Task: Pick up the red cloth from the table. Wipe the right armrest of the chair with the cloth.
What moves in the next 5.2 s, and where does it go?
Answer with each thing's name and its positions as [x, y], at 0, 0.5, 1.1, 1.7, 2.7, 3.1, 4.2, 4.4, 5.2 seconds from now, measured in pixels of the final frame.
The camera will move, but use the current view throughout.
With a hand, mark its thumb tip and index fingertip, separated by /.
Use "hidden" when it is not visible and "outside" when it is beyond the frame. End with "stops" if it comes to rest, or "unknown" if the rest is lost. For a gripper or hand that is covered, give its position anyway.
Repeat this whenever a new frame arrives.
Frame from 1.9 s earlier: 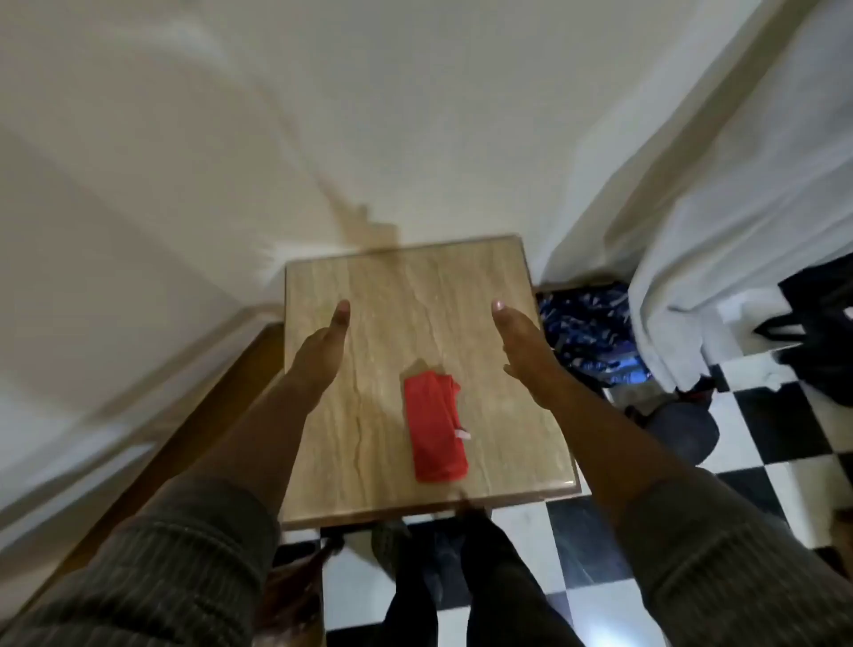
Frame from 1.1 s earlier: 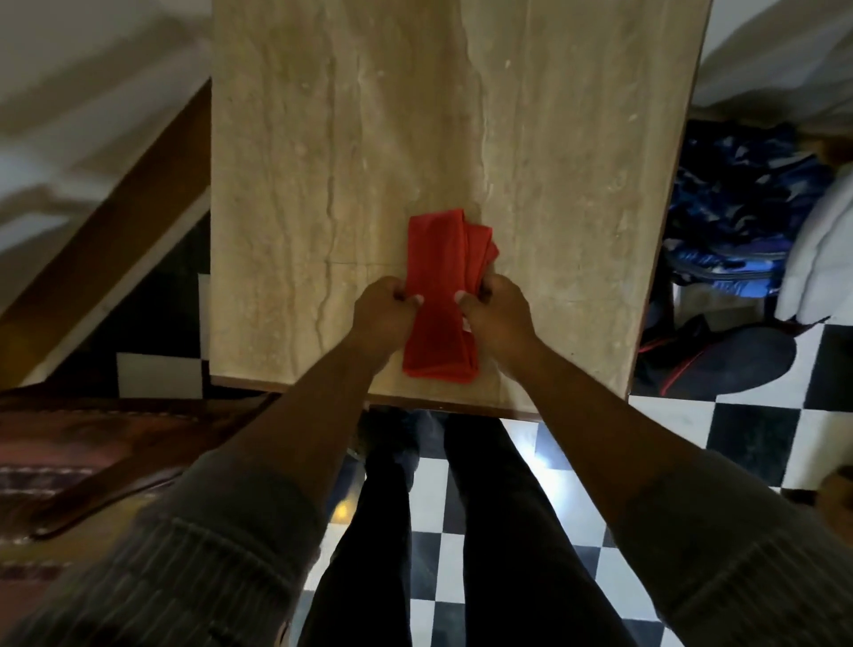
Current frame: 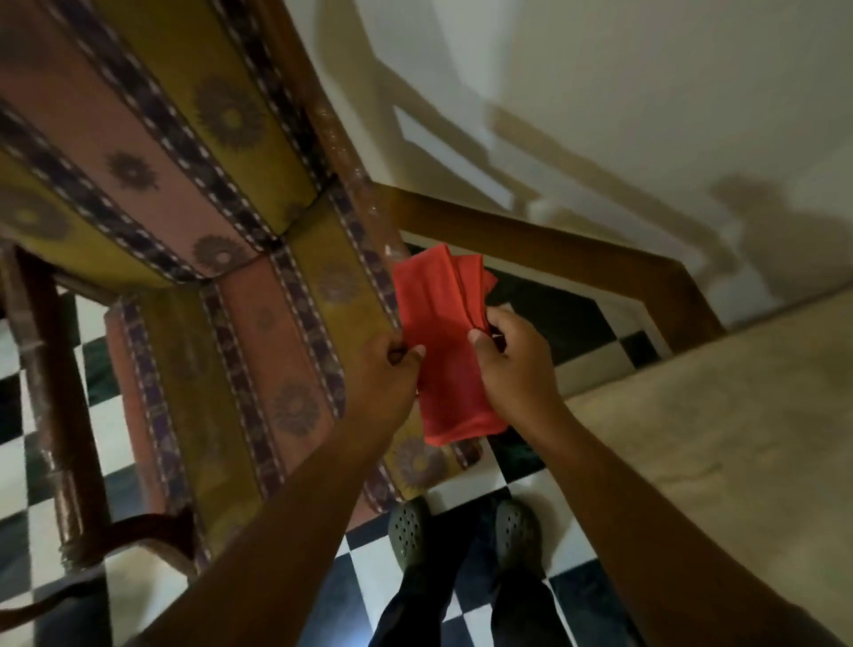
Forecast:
folded red cloth: [445, 344] [424, 331] [418, 305] [403, 278] [392, 248] [379, 223] [345, 154] [346, 152] [361, 187]
left hand: [418, 346]/[424, 353] [376, 339]/[383, 336] [398, 337]/[361, 307] [397, 338]/[361, 308] [364, 311]/[333, 263] [364, 312]/[333, 268] [363, 314]/[338, 273] [365, 314]/[340, 274] [363, 311]/[335, 268]
right hand: [473, 325]/[474, 306] [397, 335]/[399, 293] [391, 305]/[383, 258] [370, 277]/[364, 235] [358, 232]/[358, 186] [344, 203]/[346, 157] [307, 132]/[314, 90] [304, 128]/[308, 87] [326, 177]/[325, 129]

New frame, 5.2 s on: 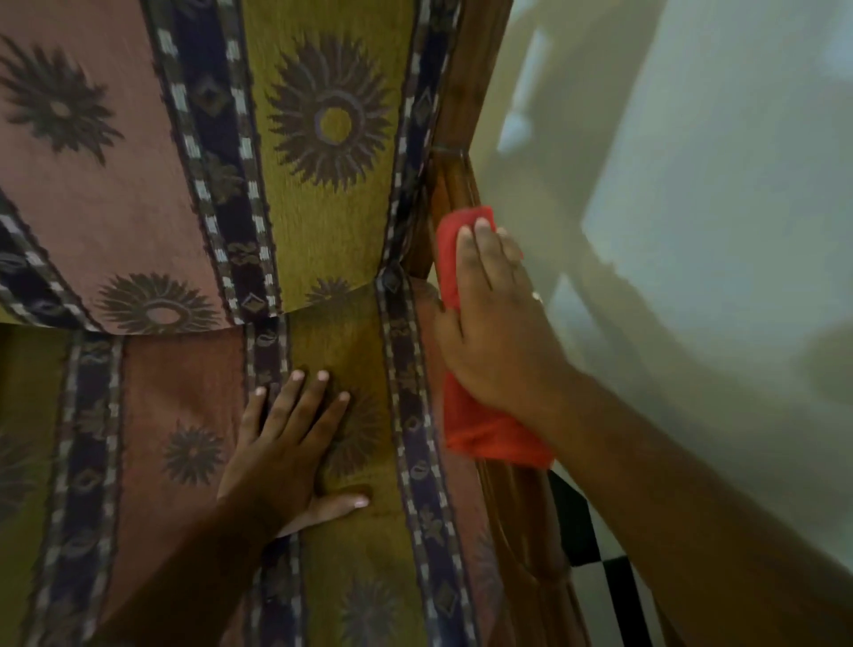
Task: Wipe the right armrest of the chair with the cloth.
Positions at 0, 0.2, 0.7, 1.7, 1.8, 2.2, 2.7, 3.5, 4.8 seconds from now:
folded red cloth: [485, 339] [490, 350] [501, 389] [488, 318] [476, 278] [470, 267] [498, 403] [520, 487] [563, 624]
left hand: [367, 500]/[342, 397] [366, 493]/[338, 393] [371, 493]/[341, 390] [370, 490]/[341, 393] [369, 491]/[341, 395] [367, 486]/[338, 389] [372, 483]/[339, 386] [385, 507]/[348, 411] [522, 553]/[511, 620]
right hand: [440, 301]/[467, 226] [440, 315]/[467, 232] [440, 361]/[463, 283] [440, 256]/[464, 195] [428, 211]/[453, 159] [430, 224]/[457, 167] [456, 364]/[483, 290] [478, 447]/[502, 362] [605, 539]/[597, 558]

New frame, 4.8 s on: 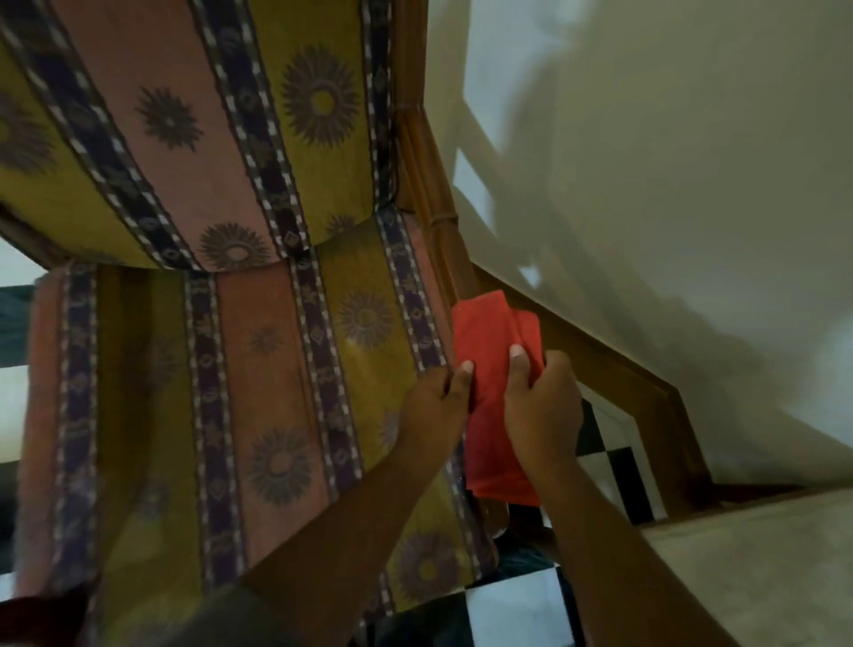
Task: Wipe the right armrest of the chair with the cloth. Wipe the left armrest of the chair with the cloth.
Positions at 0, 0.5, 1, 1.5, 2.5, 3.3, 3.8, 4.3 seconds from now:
folded red cloth: [496, 396] [343, 425] outside outside outside outside outside outside
left hand: [467, 358]/[465, 398] [320, 394]/[341, 391] outside outside outside outside outside outside
right hand: [517, 344]/[521, 364] [353, 374]/[366, 364] outside [83, 488]/[134, 433] [133, 494]/[163, 416] [97, 420]/[134, 351] [90, 370]/[125, 302] [94, 371]/[124, 302]

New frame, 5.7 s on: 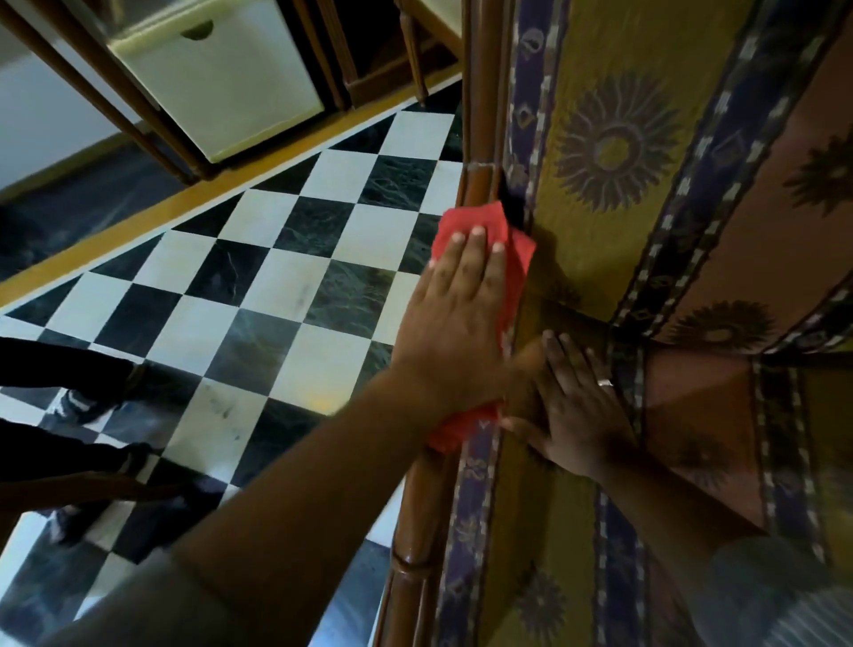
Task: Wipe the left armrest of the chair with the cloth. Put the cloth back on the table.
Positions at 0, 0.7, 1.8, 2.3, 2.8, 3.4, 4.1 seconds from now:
folded red cloth: [471, 326] [460, 359] [431, 515] [430, 535] [420, 615] outside hidden
left hand: [542, 340]/[495, 239] [535, 379]/[483, 283] [511, 542]/[453, 415] [512, 561]/[454, 446] [357, 543]/[392, 567] outside unknown
right hand: [504, 421]/[537, 352] [509, 432]/[545, 370] [535, 537]/[574, 455] [536, 545]/[574, 469] [449, 592]/[453, 633] outside unknown

